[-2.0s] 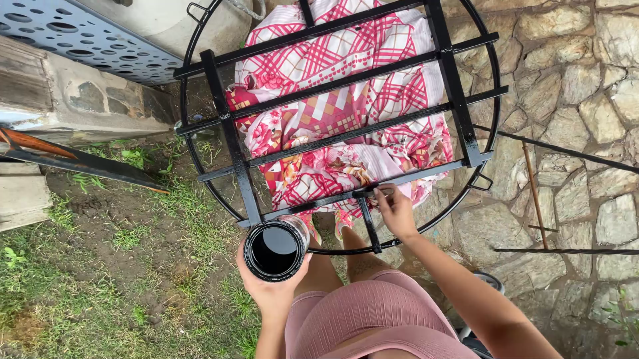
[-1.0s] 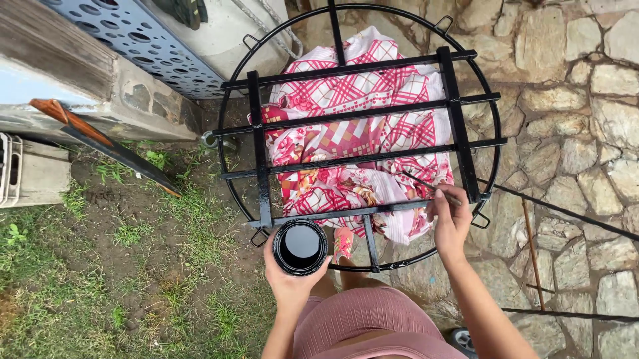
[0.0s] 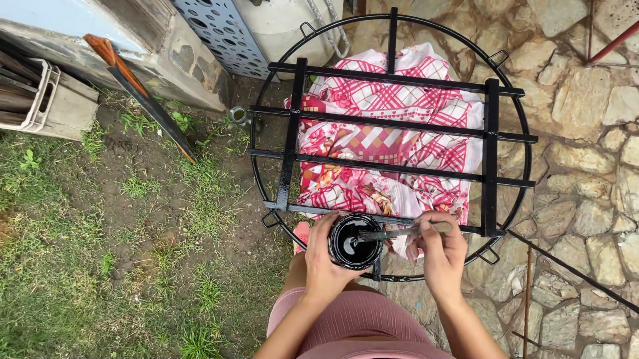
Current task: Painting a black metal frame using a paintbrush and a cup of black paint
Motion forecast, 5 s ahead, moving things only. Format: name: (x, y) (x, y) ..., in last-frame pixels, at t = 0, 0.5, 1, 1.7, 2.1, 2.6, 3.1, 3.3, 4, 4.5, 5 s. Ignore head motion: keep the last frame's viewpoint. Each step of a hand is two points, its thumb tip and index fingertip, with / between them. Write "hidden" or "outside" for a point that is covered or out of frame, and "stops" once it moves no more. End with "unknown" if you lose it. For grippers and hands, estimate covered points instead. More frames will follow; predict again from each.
cup of black paint: (355, 241) (350, 237) (346, 213) (323, 160) (302, 159) (293, 155) (292, 152) stops
small paintbrush: (401, 232) (390, 232) (381, 217) (376, 150) (350, 72) (335, 62) (330, 58) (332, 62) (377, 66) (373, 69) (358, 64)
left hand: (374, 263)/(336, 216) (367, 257)/(329, 214) (362, 235)/(327, 191) (336, 176)/(306, 140) (314, 172)/(287, 139) (305, 167)/(275, 138) (304, 164)/(278, 136) (306, 163)/(279, 134) stops
right hand: (425, 223)/(421, 224) (415, 220)/(411, 235) (408, 211)/(394, 211) (395, 146)/(388, 143) (359, 68)/(359, 72) (339, 56)/(339, 61) (335, 52)/(335, 57) (336, 58)/(338, 61) (377, 64)/(378, 65) (378, 56)/(375, 67) (356, 58)/(360, 65)

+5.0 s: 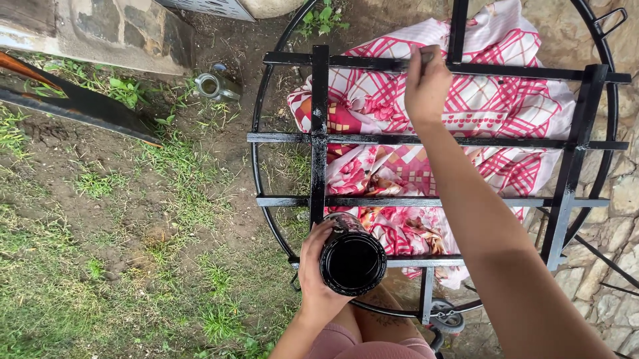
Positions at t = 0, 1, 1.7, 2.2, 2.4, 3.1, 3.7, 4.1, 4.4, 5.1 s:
cup of black paint: (351, 260) (356, 260) (362, 265) (370, 271) (398, 277) (534, 347) outside (545, 345) (536, 334) (509, 332)
small paintbrush: (415, 58) (485, 64) (484, 66) (569, 177) (531, 317) outside (623, 353) (569, 314) (610, 353) (592, 353)
left hand: (369, 275)/(327, 231) (371, 275)/(334, 232) (377, 279)/(340, 236) (388, 289)/(349, 240) (412, 294)/(377, 245) (542, 355)/(508, 318) outside/(546, 353) (561, 353)/(521, 325) (544, 343)/(512, 308) (525, 348)/(479, 309)
right hand: (416, 49)/(417, 58) (485, 48)/(486, 68) (488, 50)/(487, 64) (607, 180)/(594, 183) (565, 326)/(556, 325) outside outside (603, 300)/(602, 314) (635, 347)/(623, 349) outside/(601, 347)

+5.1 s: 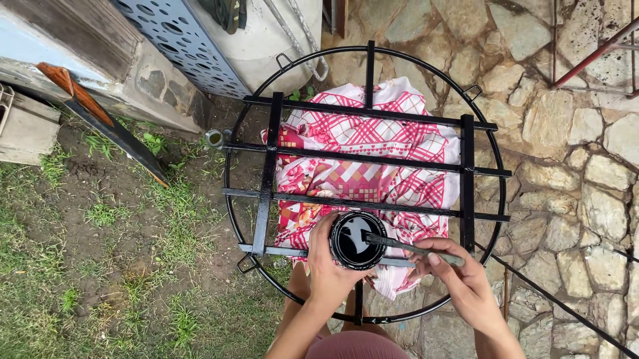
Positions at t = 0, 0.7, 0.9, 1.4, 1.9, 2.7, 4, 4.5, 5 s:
cup of black paint: (358, 239) (361, 238) (365, 237) (370, 233) (371, 221) (348, 223) (327, 221) (329, 219) (329, 225)
small paintbrush: (411, 248) (411, 260) (415, 256) (419, 258) (437, 242) (476, 118) (421, 110) (473, 114) (466, 109)
left hand: (376, 259)/(333, 216) (379, 258)/(337, 215) (383, 257)/(342, 214) (385, 255)/(349, 211) (387, 240)/(350, 197) (360, 236)/(333, 198) (338, 234)/(312, 200) (341, 232)/(313, 199) (341, 239)/(313, 205)
right hand: (434, 259)/(418, 245) (426, 275)/(415, 258) (423, 272)/(424, 251) (435, 278)/(432, 264) (460, 244)/(450, 237) (481, 115)/(479, 120) (423, 106)/(423, 109) (479, 107)/(478, 111) (466, 105)/(476, 109)

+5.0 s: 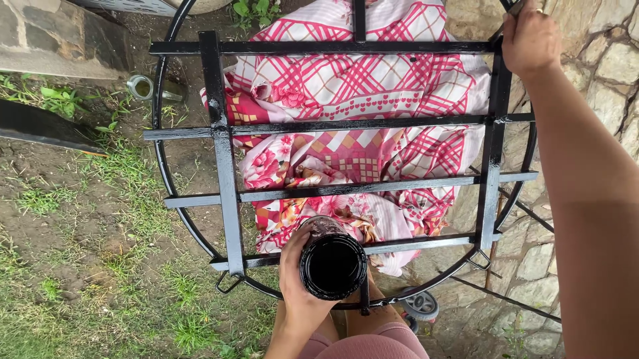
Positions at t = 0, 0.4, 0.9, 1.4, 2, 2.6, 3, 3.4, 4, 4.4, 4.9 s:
cup of black paint: (332, 263) (328, 265) (329, 265) (328, 266) (318, 272) (308, 279) (299, 301) (323, 351) outside outside outside
small paintbrush: (507, 20) (522, 35) (515, 37) (471, 35) (426, 38) (358, 37) (310, 181) (431, 265) (505, 263) (520, 297) (481, 346)
left hand: (351, 277)/(305, 237) (349, 278)/(302, 239) (348, 280)/(303, 240) (348, 277)/(300, 241) (339, 285)/(290, 247) (328, 292)/(278, 256) (322, 311)/(269, 277) outside/(292, 328) outside outside outside
right hand: (509, 14)/(523, 19) (529, 30)/(532, 35) (519, 29)/(527, 31) (477, 27)/(479, 30) (431, 31)/(434, 36) (361, 31)/(358, 38) (323, 179)/(318, 175) (449, 267)/(442, 265) (531, 267)/(526, 264) (548, 305)/(540, 304) (505, 358)/(499, 358)

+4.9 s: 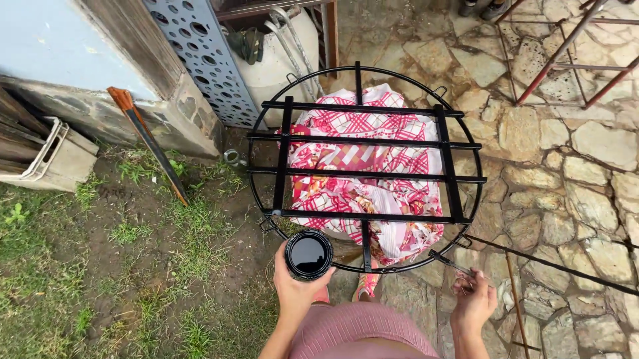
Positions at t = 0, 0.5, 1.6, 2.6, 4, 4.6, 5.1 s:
cup of black paint: (309, 254) (316, 264) (295, 267) (312, 276) (407, 307) (391, 264) (378, 243)
small paintbrush: (457, 266) (468, 298) (447, 287) (472, 322) (479, 253) (475, 243) (487, 237)
left hand: (331, 269)/(288, 242) (334, 285)/(297, 245) (316, 283)/(276, 248) (332, 298)/(297, 256) (431, 323)/(385, 291) (412, 280)/(375, 242) (395, 260)/(363, 223)
right hand: (479, 273)/(474, 275) (495, 315)/(485, 307) (472, 299)/(465, 293) (500, 339)/(493, 329) (480, 265)/(481, 256) (478, 250)/(478, 246) (493, 236)/(492, 239)

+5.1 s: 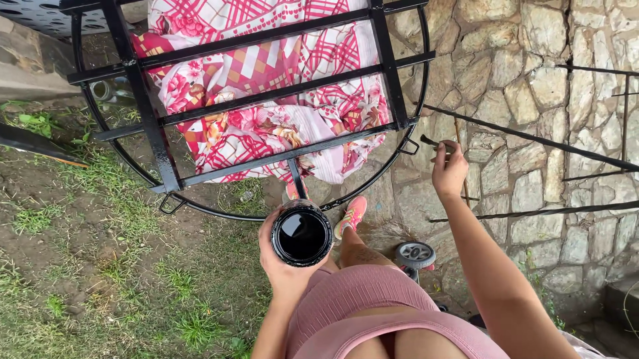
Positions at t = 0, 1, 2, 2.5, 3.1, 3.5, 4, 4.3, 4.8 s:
cup of black paint: (302, 234) (274, 210) (260, 222) (270, 228) (297, 268) (318, 287) (334, 329) (338, 339) (305, 350)
small paintbrush: (436, 144) (426, 140) (421, 144) (420, 152) (434, 138) (440, 146) (434, 153) (425, 245) outside
left hand: (327, 245)/(276, 215) (299, 228)/(248, 189) (286, 238)/(232, 203) (294, 243)/(241, 209) (324, 279)/(267, 255) (343, 296)/(286, 280) (366, 330)/(301, 329) (366, 338)/(307, 343) (331, 347)/(271, 351)
right hand: (443, 143)/(441, 144) (434, 140)/(434, 140) (427, 143)/(427, 145) (425, 152)/(426, 151) (440, 134)/(443, 134) (452, 139)/(450, 141) (456, 144)/(451, 149) (459, 237)/(454, 238) outside

